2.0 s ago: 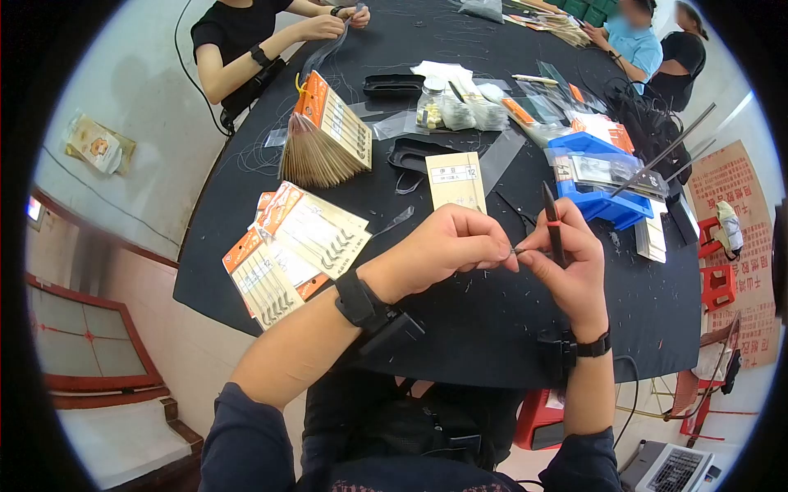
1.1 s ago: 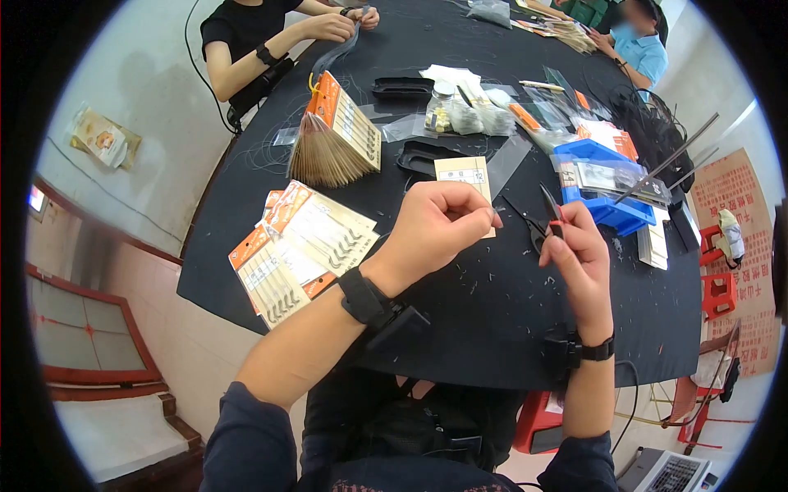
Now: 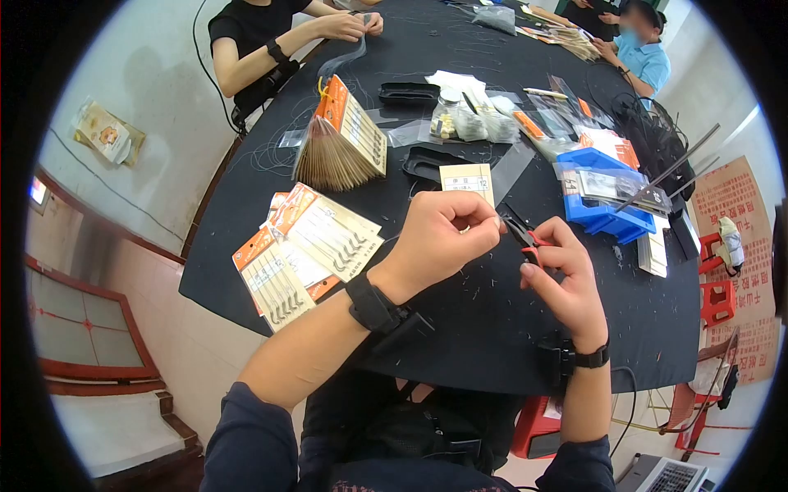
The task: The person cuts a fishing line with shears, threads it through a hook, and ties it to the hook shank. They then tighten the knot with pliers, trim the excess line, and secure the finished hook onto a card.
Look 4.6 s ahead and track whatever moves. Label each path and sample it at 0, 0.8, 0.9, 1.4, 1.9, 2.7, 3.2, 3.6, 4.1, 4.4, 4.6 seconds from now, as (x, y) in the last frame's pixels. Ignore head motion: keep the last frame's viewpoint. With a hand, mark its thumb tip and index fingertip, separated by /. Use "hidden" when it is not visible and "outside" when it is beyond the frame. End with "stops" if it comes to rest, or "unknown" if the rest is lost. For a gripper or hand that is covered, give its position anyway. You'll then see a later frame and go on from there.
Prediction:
red-handled pliers: (533, 247) (529, 248) (529, 248) (531, 255) (535, 261) (544, 265) (546, 267) (539, 252) (534, 244) (528, 257) (526, 260)
fishing hook with line: (504, 219) (503, 219) (503, 219) (503, 220) (505, 226) (513, 231) (514, 235) (506, 221) (504, 221) stops
left hand: (492, 224)/(494, 230) (492, 227)/(496, 232) (492, 227)/(497, 232) (495, 229)/(497, 234) (497, 235)/(503, 243) (505, 236)/(509, 247) (509, 238)/(514, 248) (500, 224)/(507, 233) (493, 223)/(500, 233) stops
right hand: (524, 273)/(531, 275) (522, 276)/(526, 279) (523, 274)/(525, 278) (541, 264)/(539, 291) (557, 258)/(566, 300) (564, 249)/(582, 292) (565, 250)/(586, 293) (559, 246)/(571, 292) (533, 266)/(537, 272) (521, 276)/(532, 278) (520, 278)/(533, 278)

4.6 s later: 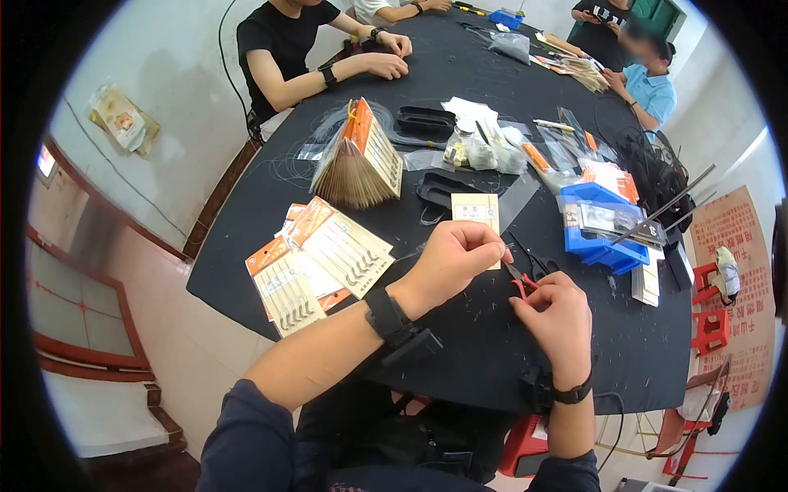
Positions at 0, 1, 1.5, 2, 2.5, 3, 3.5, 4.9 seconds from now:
black shears: (533, 260) (532, 263) (562, 270) (582, 261) (530, 283) stops
right hand: (519, 302)/(531, 303) (542, 281)/(554, 272) (567, 270)/(551, 262) (584, 263)/(554, 267) (526, 314)/(550, 306) (527, 311)/(551, 305) (529, 314)/(552, 306) (536, 305)/(552, 303)

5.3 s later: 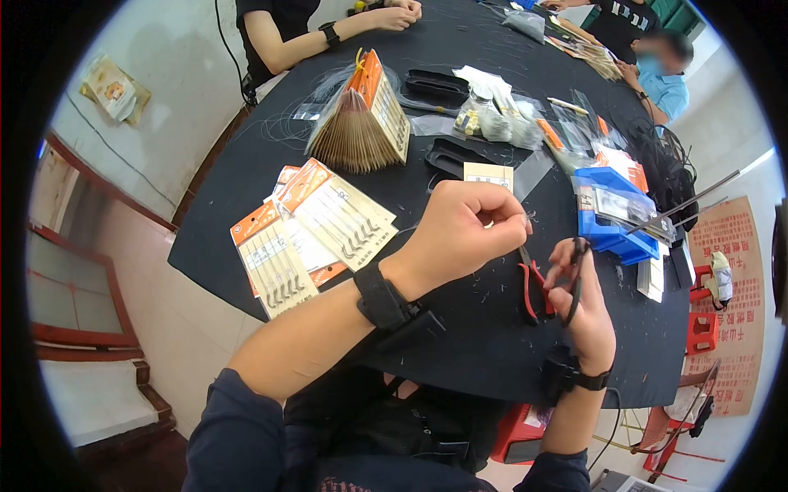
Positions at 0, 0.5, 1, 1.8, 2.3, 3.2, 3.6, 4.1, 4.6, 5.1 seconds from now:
black shears: (577, 261) (580, 269) (574, 311) (564, 320) (573, 311) (556, 270) (547, 272) stops
fishing hook with line: (529, 218) (537, 237) (539, 267) (539, 273) (537, 267) (532, 225) (533, 228) stops
left hand: (518, 222)/(520, 230) (524, 241)/(526, 249) (524, 276)/(521, 282) (525, 283)/(519, 287) (526, 278)/(518, 281) (521, 230)/(520, 237) (518, 233)/(518, 237) (518, 241)/(517, 244) stops
right hand: (546, 289)/(556, 271) (547, 273)/(569, 244) (537, 284)/(566, 276) (542, 281)/(563, 282) (551, 275)/(574, 276) (541, 292)/(564, 293) (541, 297)/(562, 296) (541, 297)/(561, 296) (542, 295)/(561, 292) (551, 297)/(562, 290)

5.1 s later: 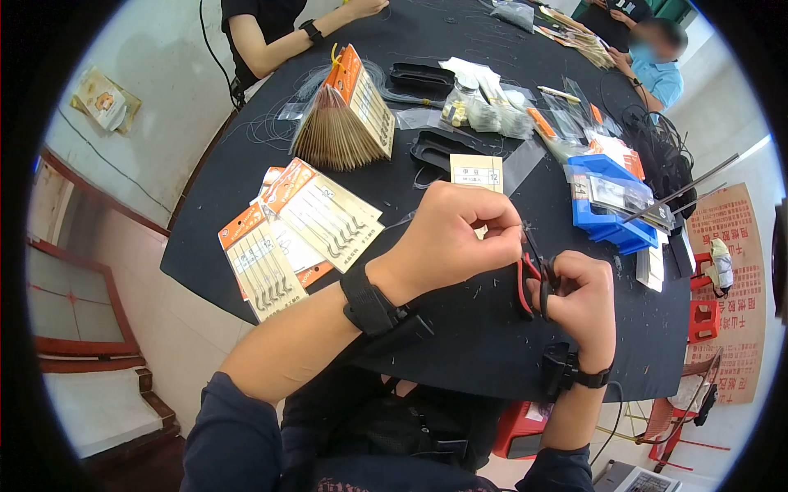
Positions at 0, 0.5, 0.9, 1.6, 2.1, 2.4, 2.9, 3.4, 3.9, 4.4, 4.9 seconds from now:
black shears: (540, 263) (542, 262) (601, 249) (569, 253) (543, 258) (540, 258) stops
right hand: (546, 291)/(556, 283) (552, 288)/(560, 281) (563, 258)/(573, 278) (544, 265)/(568, 265) (532, 277)/(557, 277) (531, 278)/(555, 278) (533, 277)/(556, 280) (532, 279)/(552, 280) (528, 281)/(548, 279) stops

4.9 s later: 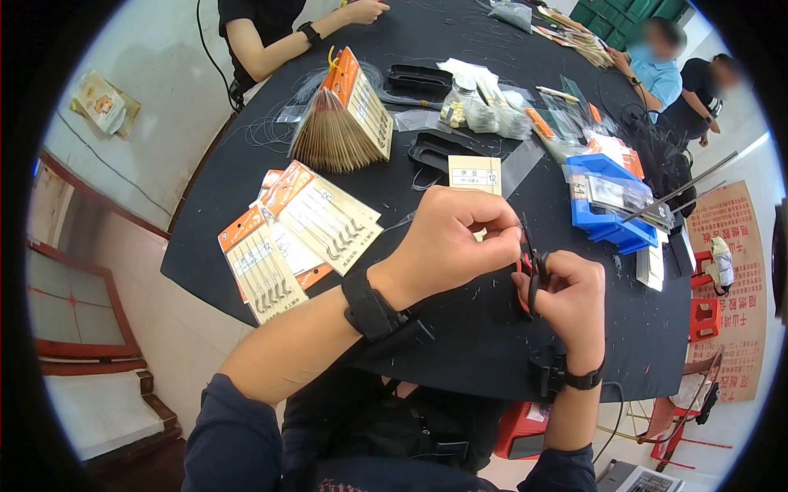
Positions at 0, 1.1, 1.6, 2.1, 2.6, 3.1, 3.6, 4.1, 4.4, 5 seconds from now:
black shears: (533, 258) (533, 258) (566, 259) (570, 253) (560, 245) (566, 248) (574, 249) (568, 253) stops
fishing hook with line: (522, 226) (522, 225) (518, 219) (510, 205) (556, 296) (555, 293) (528, 230) (535, 252) (540, 266) (539, 239)
left hand: (509, 236)/(507, 239) (508, 231)/(508, 236) (506, 226)/(507, 233) (500, 208)/(505, 218) (545, 301)/(544, 311) (543, 297)/(541, 305) (519, 229)/(522, 241) (527, 250)/(526, 262) (539, 265)/(540, 277) (509, 230)/(526, 227)
right hand: (522, 281)/(546, 284) (522, 278)/(544, 281) (540, 261)/(563, 281) (559, 254)/(559, 254) (549, 256)/(566, 275) (548, 268)/(538, 270) (565, 260)/(574, 256) (566, 252)/(578, 232) (544, 270)/(546, 259) (603, 241)/(608, 241)

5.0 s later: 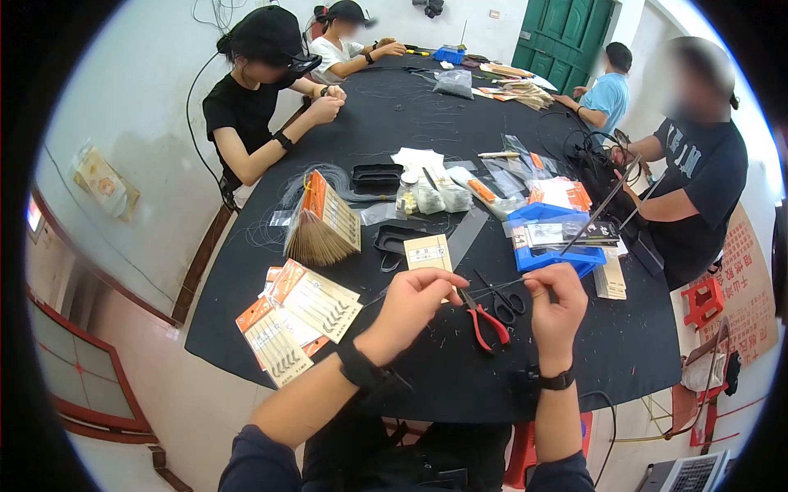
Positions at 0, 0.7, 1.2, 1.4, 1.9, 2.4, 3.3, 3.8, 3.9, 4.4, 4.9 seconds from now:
fishing hook with line: (474, 290) (482, 282) (480, 289) (480, 291) (466, 284) (480, 311) (433, 252) (441, 265) (445, 270) (458, 285) (461, 288)
beige hook card: (430, 264) (430, 264) (430, 264) (430, 264) (430, 264) (430, 264) (430, 264) (439, 265) (443, 260) (446, 296) (447, 299)
left hand: (450, 289)/(464, 284) (456, 298)/(465, 289) (460, 301)/(459, 294) (460, 296)/(460, 305) (419, 260)/(437, 285) (472, 314)/(472, 311) (425, 255)/(429, 256) (435, 267)/(437, 270) (441, 272)/(442, 275) (452, 288)/(454, 289) (453, 290)/(454, 292)
right hand: (527, 278)/(530, 277) (529, 281)/(534, 281) (527, 281)/(531, 280) (532, 279)/(537, 279) (525, 282)/(529, 281) (486, 311)/(487, 302) (451, 315)/(467, 292) (461, 291)/(468, 280) (470, 279)/(471, 268) stops

